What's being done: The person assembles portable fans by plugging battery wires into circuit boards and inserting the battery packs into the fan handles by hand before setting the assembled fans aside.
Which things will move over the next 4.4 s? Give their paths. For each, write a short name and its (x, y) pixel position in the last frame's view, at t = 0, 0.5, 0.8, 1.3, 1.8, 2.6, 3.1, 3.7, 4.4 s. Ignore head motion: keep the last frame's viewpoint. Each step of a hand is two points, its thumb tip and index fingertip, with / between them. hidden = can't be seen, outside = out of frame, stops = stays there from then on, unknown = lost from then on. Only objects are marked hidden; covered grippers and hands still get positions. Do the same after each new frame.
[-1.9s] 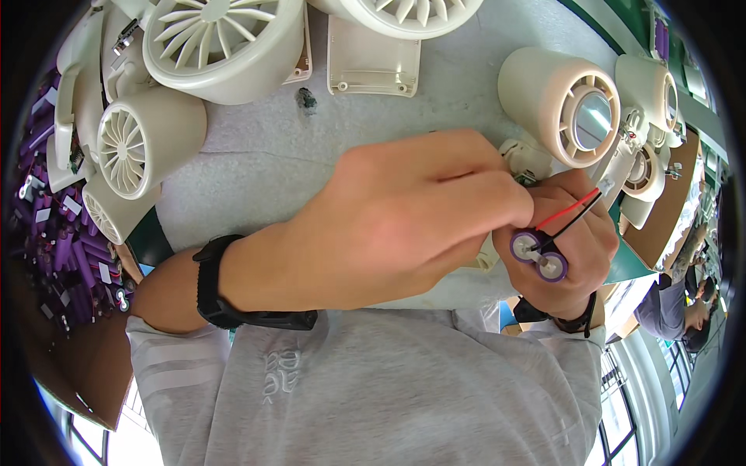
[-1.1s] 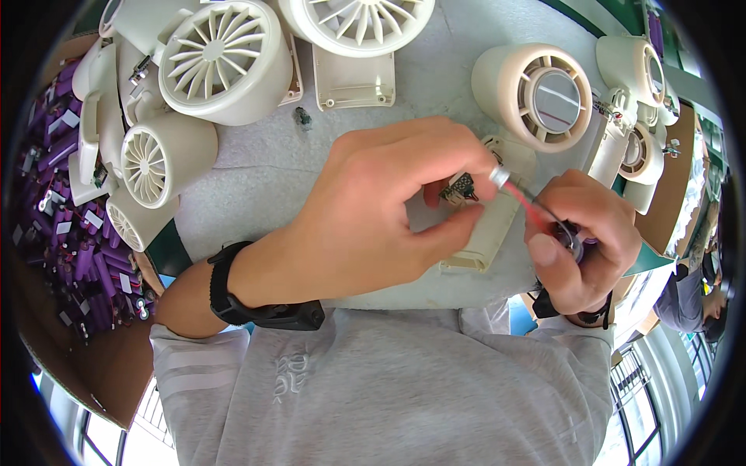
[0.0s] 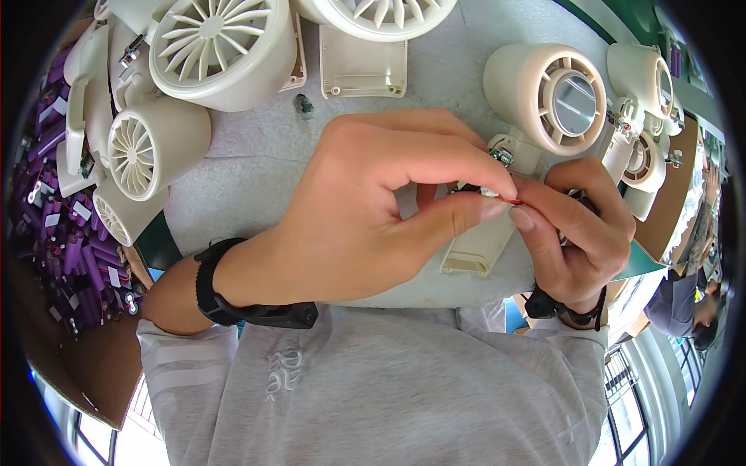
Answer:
purple battery pack with wires: (564, 238) hidden hidden hidden (556, 224) (556, 219) (564, 214) (564, 224) (563, 223)
small green circuit board: (469, 188) (480, 170) (495, 165) (495, 172) (510, 185) (525, 181) (523, 178) (514, 187) (522, 186)
left hand: (482, 216)/(499, 195) (466, 207)/(509, 155) (469, 203)/(507, 133) (457, 196)/(512, 137) (449, 193)/(512, 155) (454, 185)/(508, 166) (464, 196)/(521, 158) (465, 193)/(519, 158) (473, 197)/(510, 160)
right hand: (514, 212)/(518, 181) (511, 206)/(517, 186) (515, 209)/(514, 188) (507, 212)/(512, 189) (502, 198)/(539, 157) (503, 198)/(532, 151) (521, 191)/(539, 161) (516, 198)/(525, 177) (518, 196)/(534, 173)

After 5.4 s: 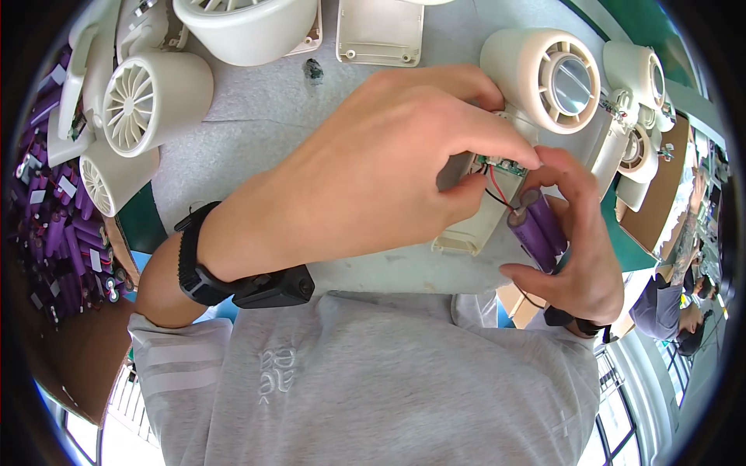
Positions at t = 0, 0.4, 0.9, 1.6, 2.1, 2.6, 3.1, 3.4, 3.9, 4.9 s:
purple battery pack with wires: (537, 230) (545, 214) (516, 195) (516, 189) (510, 187) (512, 187) (526, 191) (516, 247) (517, 276) (467, 233)
cream portable fan with open handle: (515, 130) (511, 125) (494, 131) (495, 126) (486, 121) (487, 123) (489, 111) (495, 118) (498, 121) (503, 126)
small green circuit board: (501, 164) (501, 153) (487, 157) (489, 150) (482, 146) (482, 149) (483, 142) (489, 151) (500, 161) hidden
left hand: (471, 170)/(521, 161) (465, 158)/(521, 151) (454, 161)/(508, 149) (453, 161)/(501, 146) (441, 158)/(495, 138) (447, 156)/(497, 137) (447, 151)/(501, 133) (443, 157)/(500, 139) (458, 176)/(507, 146) (464, 169)/(517, 151)
right hand: (512, 256)/(536, 157) (551, 230)/(546, 192) (539, 218)/(557, 204) (528, 221)/(541, 210) (526, 219)/(535, 214) (534, 221)/(543, 216) (538, 224)/(565, 183) (513, 260)/(523, 181) (504, 332)/(502, 212) (469, 252)/(476, 195)

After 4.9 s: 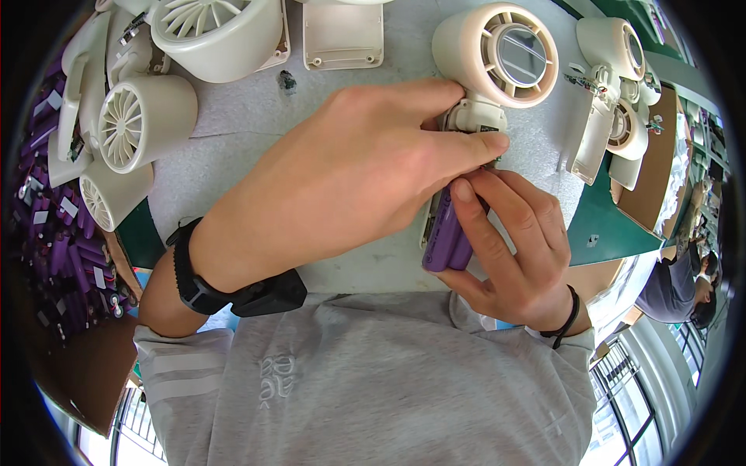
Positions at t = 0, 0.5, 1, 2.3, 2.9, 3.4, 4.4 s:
purple battery pack with wires: (452, 228) (457, 217) (459, 217) (450, 189) (456, 194) (460, 194) hidden
left hand: (442, 164)/(492, 140) (445, 169)/(493, 147) (450, 167)/(495, 147) (447, 211)/(507, 144) (458, 194)/(507, 130) (446, 194)/(493, 136) (478, 158)/(523, 73)
right hand: (459, 249)/(456, 189) (456, 251)/(472, 209) (464, 252)/(476, 207) (452, 253)/(499, 251) (463, 233)/(490, 169) (461, 225)/(486, 144) (558, 85)/(589, 1)

